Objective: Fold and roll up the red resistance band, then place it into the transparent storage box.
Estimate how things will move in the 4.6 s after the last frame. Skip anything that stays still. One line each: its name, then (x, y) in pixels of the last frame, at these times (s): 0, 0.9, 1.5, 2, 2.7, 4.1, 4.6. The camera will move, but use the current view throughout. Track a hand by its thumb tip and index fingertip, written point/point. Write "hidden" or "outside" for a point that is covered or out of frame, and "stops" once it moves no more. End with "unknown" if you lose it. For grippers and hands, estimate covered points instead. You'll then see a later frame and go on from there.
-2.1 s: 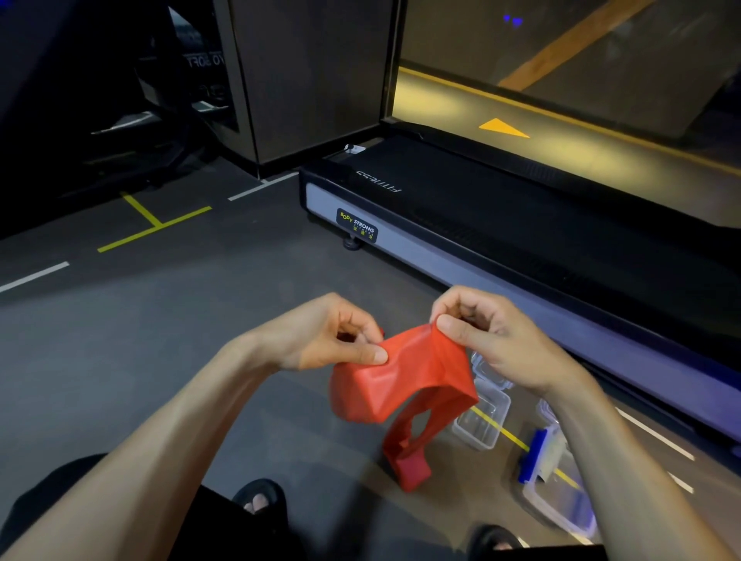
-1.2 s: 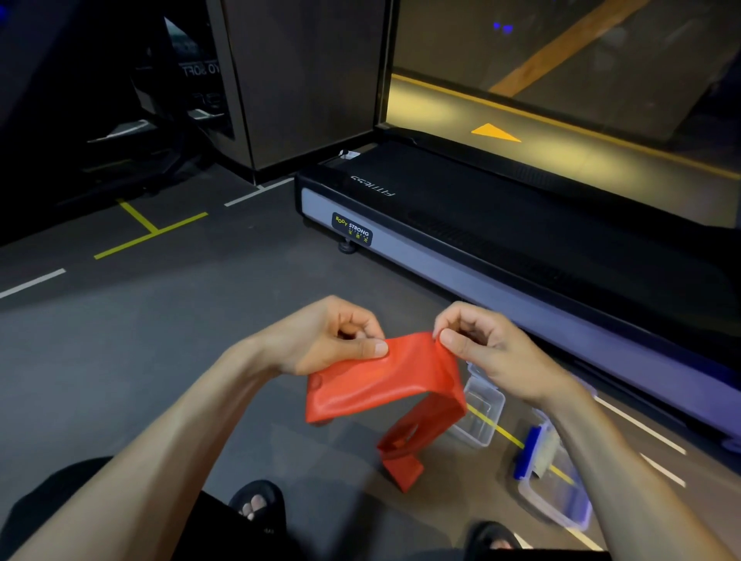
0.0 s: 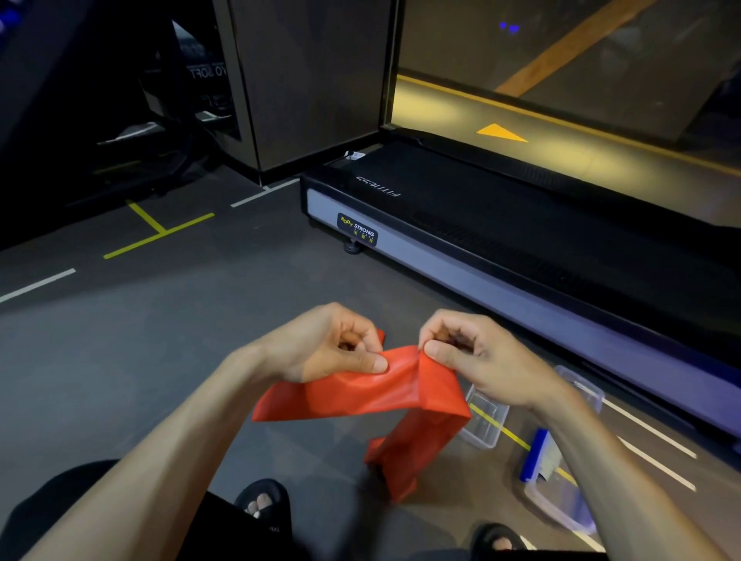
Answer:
red resistance band: (405, 391) (393, 397) (387, 395) (374, 420) (387, 401) (402, 408) (404, 409)
left hand: (385, 369)/(372, 369) (375, 374)/(355, 382) (377, 368)/(361, 370) (377, 381)/(365, 385) (367, 375)/(361, 370) (366, 369)/(362, 368) (365, 365)/(374, 353)
right hand: (425, 347)/(425, 354) (416, 332)/(416, 340) (416, 337)/(416, 346) (381, 368)/(379, 372) (405, 356)/(406, 363) (393, 360)/(391, 363) (394, 358)/(392, 361)

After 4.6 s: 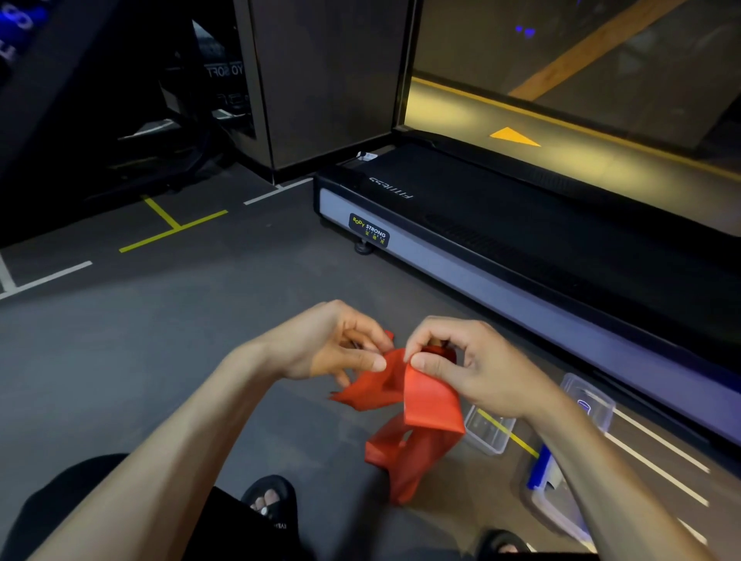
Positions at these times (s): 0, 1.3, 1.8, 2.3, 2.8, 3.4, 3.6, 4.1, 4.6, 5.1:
red resistance band: (421, 411) (402, 408) (405, 407) (410, 401) (400, 382) (395, 379) (394, 381) (398, 386) (399, 385) (406, 382)
left hand: (383, 366)/(391, 354) (388, 357)/(383, 359) (383, 359)/(385, 354) (385, 349)/(376, 344) (386, 309)/(378, 308) (396, 293)/(398, 312) (398, 295)/(397, 305) (403, 300)/(405, 309) (406, 304)/(410, 311) (408, 291)/(405, 320)
right hand: (412, 360)/(411, 363) (400, 359)/(395, 361) (401, 356)/(400, 359) (410, 356)/(409, 358) (410, 338)/(409, 342) (411, 307)/(406, 311) (414, 300)/(409, 303) (415, 293)/(411, 290) (417, 294)/(414, 292) (425, 292)/(421, 294)

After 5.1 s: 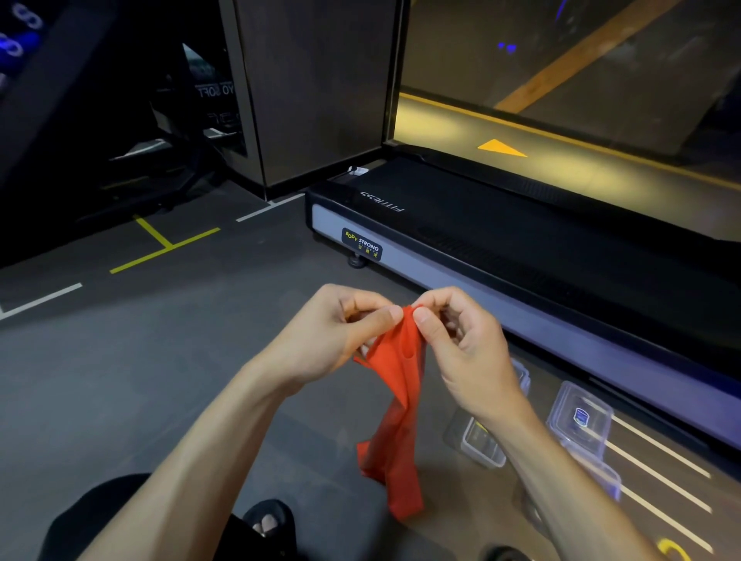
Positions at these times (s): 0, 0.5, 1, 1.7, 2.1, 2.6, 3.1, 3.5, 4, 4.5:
left hand: (400, 311)/(398, 339) (398, 308)/(400, 321) (401, 311)/(403, 325) stops

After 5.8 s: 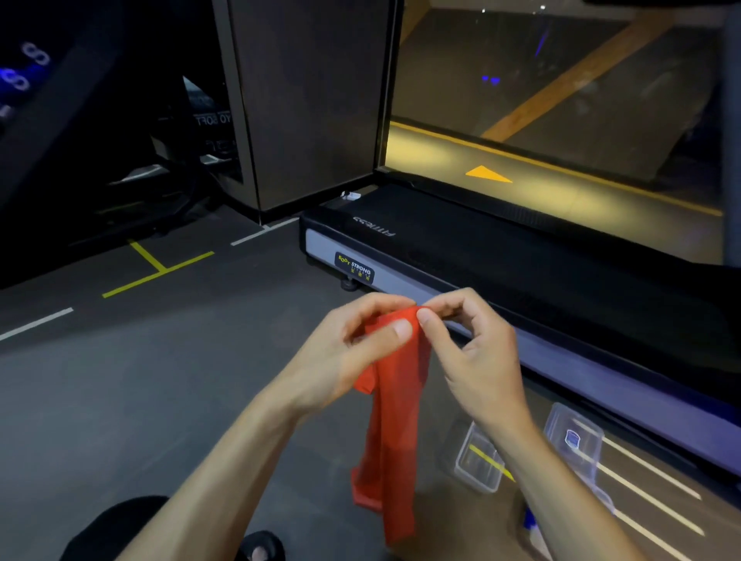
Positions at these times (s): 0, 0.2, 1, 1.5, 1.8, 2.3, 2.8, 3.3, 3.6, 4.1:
red resistance band: (396, 416) (399, 394) (510, 131) (555, 79) (541, 66) (525, 133) (501, 188) (485, 223) (493, 229) (510, 215)
left hand: (404, 324)/(415, 310) (413, 300)/(412, 284) unknown
right hand: (423, 314)/(425, 317) (436, 273)/(438, 275) unknown

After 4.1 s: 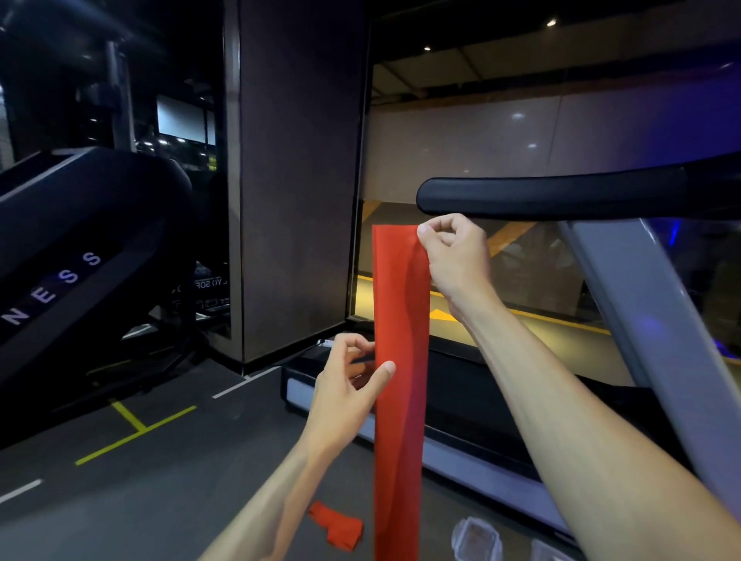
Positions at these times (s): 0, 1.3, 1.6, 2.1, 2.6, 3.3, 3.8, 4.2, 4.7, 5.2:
red resistance band: (401, 391) (401, 389) (402, 388) (373, 402) (377, 429) (396, 410) (384, 394) (388, 398) (397, 396) (394, 395)
left hand: (391, 363)/(373, 349) (399, 365)/(396, 352) (390, 369)/(397, 367) (362, 354)/(377, 346) (360, 369)/(379, 361) (368, 397)/(377, 378) (359, 389)/(352, 389) (371, 395)/(383, 409) (384, 412)/(393, 405) (378, 414)/(377, 391)
right hand: (426, 226)/(424, 232) (429, 220)/(426, 226) (435, 219)/(432, 226) (430, 347)/(431, 342) (404, 385)/(387, 381) (408, 322)/(398, 320) (399, 308)/(396, 305) (392, 308)/(390, 303) (412, 309)/(413, 304) (409, 309)/(410, 305)

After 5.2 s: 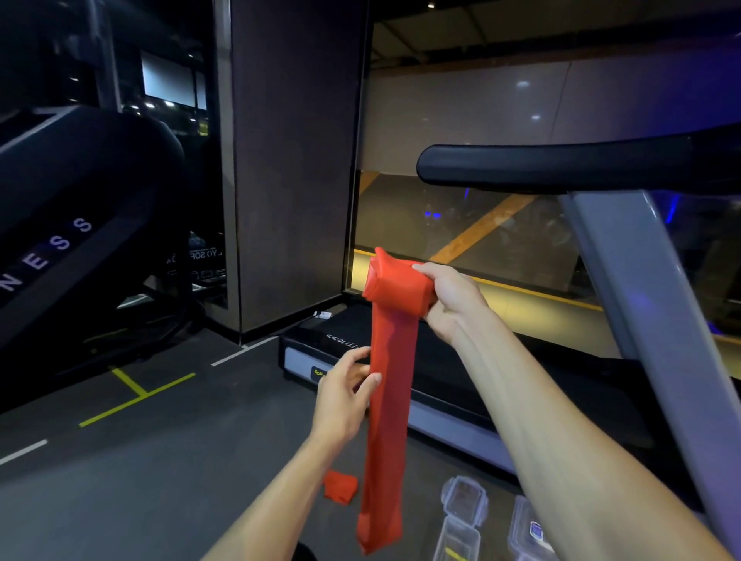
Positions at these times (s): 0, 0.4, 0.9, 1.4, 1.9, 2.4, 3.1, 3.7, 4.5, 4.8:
red resistance band: (393, 356) (397, 358) (413, 415) (374, 417) (387, 428) (355, 408) (349, 424) (355, 437) stops
left hand: (376, 375)/(376, 353) (378, 375)/(386, 372) (355, 359)/(368, 352) (352, 375)/(374, 366) (377, 387)/(384, 383) (320, 439)/(328, 428) (326, 483)/(327, 477) (329, 492)/(331, 494) (325, 509)/(329, 503) (321, 516)/(329, 507)
right hand: (409, 272)/(410, 268) (414, 273)/(411, 269) (440, 403)/(424, 404) (396, 389)/(388, 388) (393, 384)/(389, 389) (358, 379)/(357, 378) (355, 384)/(351, 385) (365, 401)/(364, 401) (362, 395)/(356, 396) (362, 396)/(350, 401)

